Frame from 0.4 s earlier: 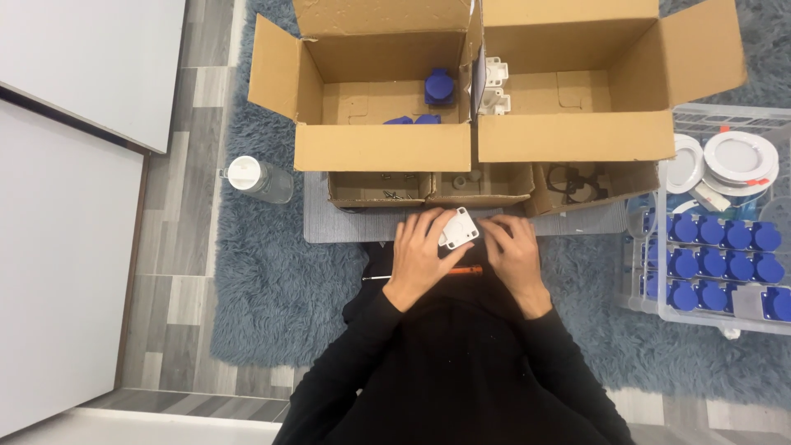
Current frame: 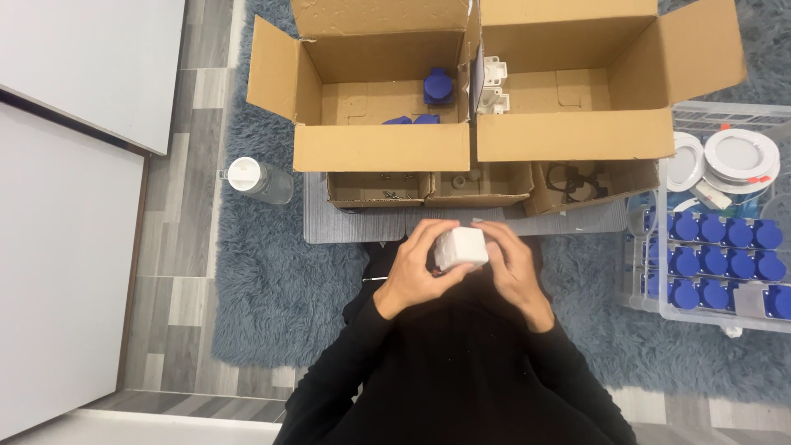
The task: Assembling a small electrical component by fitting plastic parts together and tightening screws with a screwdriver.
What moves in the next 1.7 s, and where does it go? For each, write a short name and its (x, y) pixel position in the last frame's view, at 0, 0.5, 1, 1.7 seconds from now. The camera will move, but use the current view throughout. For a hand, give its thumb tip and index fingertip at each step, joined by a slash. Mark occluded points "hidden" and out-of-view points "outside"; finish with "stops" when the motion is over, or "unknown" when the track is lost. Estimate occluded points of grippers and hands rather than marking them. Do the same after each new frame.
left hand: (471, 268)/(460, 222) (463, 276)/(459, 228) (461, 286)/(459, 231) (464, 294)/(462, 236)
right hand: (491, 242)/(472, 227) (467, 277)/(466, 239) (468, 284)/(472, 238) (473, 277)/(473, 232)

